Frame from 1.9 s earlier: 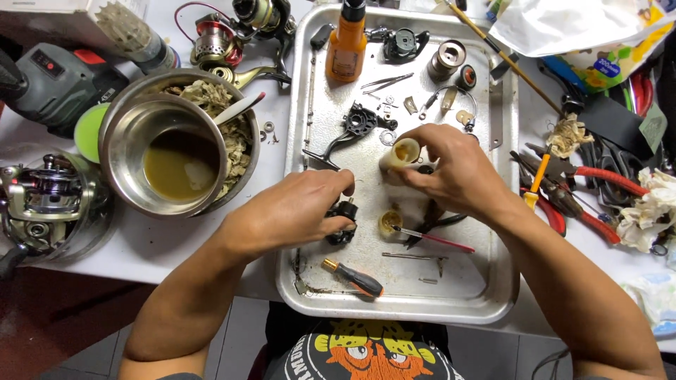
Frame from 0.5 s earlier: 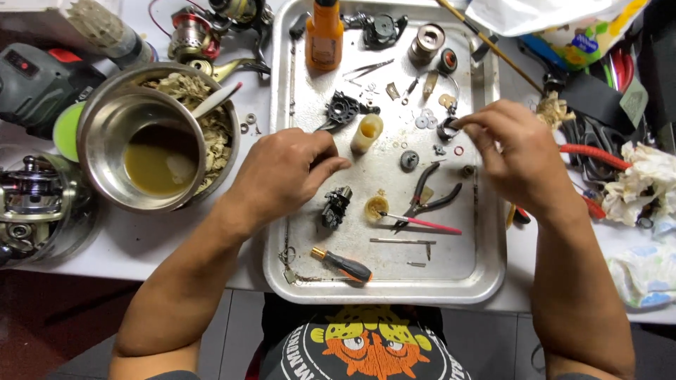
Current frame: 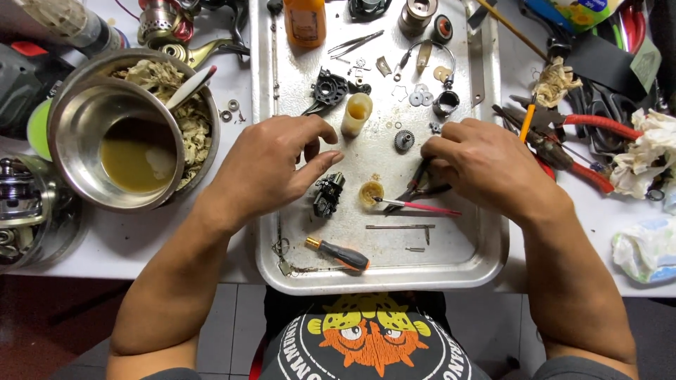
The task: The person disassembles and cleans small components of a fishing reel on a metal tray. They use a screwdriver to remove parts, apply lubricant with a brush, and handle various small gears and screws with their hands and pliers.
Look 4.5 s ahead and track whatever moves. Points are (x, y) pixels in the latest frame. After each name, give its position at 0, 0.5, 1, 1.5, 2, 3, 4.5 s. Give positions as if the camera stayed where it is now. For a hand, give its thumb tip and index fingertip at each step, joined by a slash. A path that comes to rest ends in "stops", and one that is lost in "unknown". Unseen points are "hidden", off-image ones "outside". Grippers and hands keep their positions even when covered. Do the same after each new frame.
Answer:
black-handled pliers: (413, 192) (424, 204) stops
small gray-brown sandpaper piece: (420, 180) (420, 180) (419, 186) (427, 150) stops
left hand: (340, 158)/(331, 142) (333, 151)/(319, 141) (302, 117)/(284, 119) (304, 118)/(288, 120) (289, 128)/(298, 115) (318, 147)/(299, 134) (315, 262)/(301, 252)
right hand: (436, 163)/(435, 158) (454, 189)/(448, 180) (436, 183)/(440, 178) (446, 158)/(444, 140) (473, 122)/(482, 111) (320, 265)/(326, 269) (417, 267)/(418, 258)

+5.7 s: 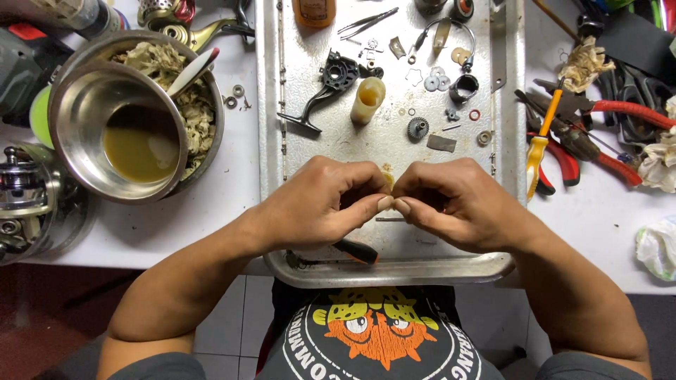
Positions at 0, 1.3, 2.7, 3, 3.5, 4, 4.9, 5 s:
small metal pin: (392, 201) (373, 215) (344, 120) (311, 88) (319, 92) (276, 70) (346, 151) (353, 158)
left hand: (391, 203)/(377, 206) (367, 216)/(363, 218) (337, 128)/(329, 134) (300, 96)/(303, 106) (309, 99)/(308, 110) (265, 81)/(265, 88) (308, 100)/(304, 107) (343, 151)/(343, 151)
right hand: (396, 205)/(403, 207) (523, 185)/(511, 191) (463, 141)/(466, 119) (510, 98)/(519, 93) (558, 79)/(566, 71) (477, 120)/(487, 101) (481, 102)/(496, 94) (531, 79)/(534, 81)

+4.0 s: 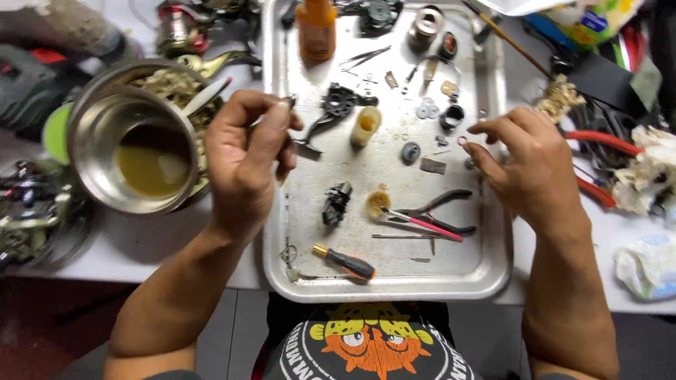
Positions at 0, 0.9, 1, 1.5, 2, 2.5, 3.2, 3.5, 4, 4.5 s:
small metal pin: (292, 100) (350, 171) (356, 178) (382, 210) (378, 187) (368, 174) (370, 176) (370, 177) (367, 174) (366, 153)
left hand: (281, 110)/(281, 115) (319, 126)/(314, 132) (347, 171)/(347, 172) (373, 211)/(366, 207) (371, 189)/(367, 185) (360, 177)/(356, 176) (362, 180)/(355, 177) (364, 182)/(358, 181) (361, 180)/(355, 177) (356, 155)/(354, 163)
right hand: (465, 146)/(474, 130) (469, 131)/(482, 124) (511, 112)/(514, 114) (511, 82)/(517, 71) (526, 70)/(534, 73) (510, 52)/(519, 39) (445, 172)/(456, 159) (435, 177)/(447, 175) (486, 189)/(491, 184) (488, 196)/(486, 190)

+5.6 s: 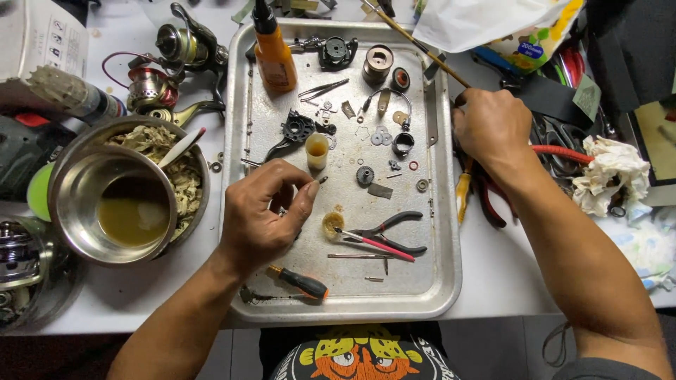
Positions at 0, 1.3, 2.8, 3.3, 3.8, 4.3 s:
small metal pin: (322, 180) (357, 227) (357, 219) (353, 215) (363, 230) (366, 246)
gray-green sandpaper strip: hidden (390, 189) (362, 223) (365, 211) (370, 233) (371, 242)
left hand: (315, 184)/(313, 192) (346, 226)/(348, 228) (351, 220)/(354, 219) (347, 220)/(345, 225) (354, 231)/(352, 236) (361, 244)/(358, 253)
right hand: (460, 115)/(464, 106) (401, 202)/(394, 208) (367, 232)/(364, 232) (376, 220)/(366, 208) (367, 234)/(360, 225) (374, 247)/(375, 250)

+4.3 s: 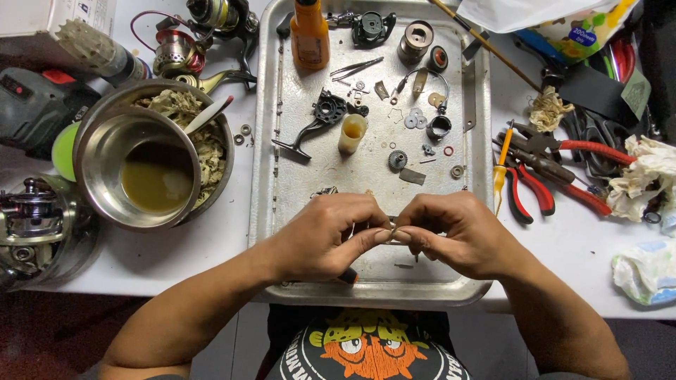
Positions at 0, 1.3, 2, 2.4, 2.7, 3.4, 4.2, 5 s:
small metal pin: (392, 230) hidden hidden hidden hidden (385, 237) (388, 246) (390, 239)
left hand: (389, 228)/(383, 237) (392, 243)/(392, 240) (394, 249)/(390, 232) (396, 252)/(391, 233) (394, 247)/(394, 227) (389, 247)/(390, 230) (391, 255)/(389, 238) (388, 238)/(384, 246)
right hand: (399, 233)/(400, 236) (393, 234)/(405, 243) (394, 227)/(400, 235) (393, 226)/(405, 237) (398, 227)/(403, 235) (396, 229)/(399, 236) (396, 233)/(402, 241) (390, 241)/(401, 256)

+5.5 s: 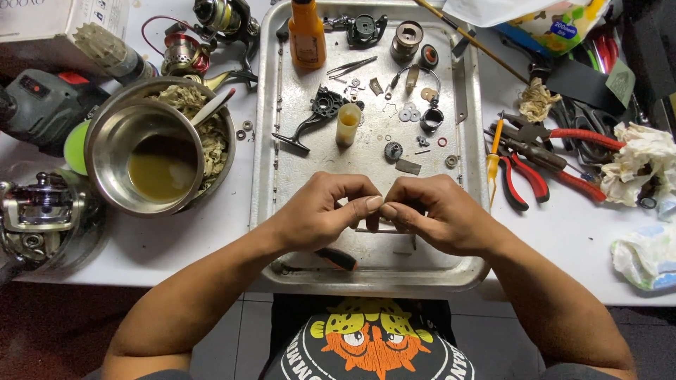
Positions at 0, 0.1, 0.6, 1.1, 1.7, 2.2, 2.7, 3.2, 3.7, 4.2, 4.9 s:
left hand: (381, 200)/(382, 214) (380, 198)/(383, 216) (387, 204)/(389, 216) (390, 212)/(387, 222) (387, 214)/(384, 228) (380, 205)/(383, 223) (384, 210)/(382, 230) (380, 202)/(381, 225) (380, 207)/(378, 229) (373, 189)/(375, 218) (385, 209)/(376, 220)
right hand: (383, 204)/(392, 221) (385, 208)/(394, 223) (388, 206)/(399, 223) (383, 208)/(396, 223) (384, 211)/(397, 226) (388, 214)/(394, 229) (382, 214)/(392, 228) (385, 215)/(392, 228) (381, 218)/(390, 233) (382, 212)/(387, 229) (387, 209)/(386, 229)

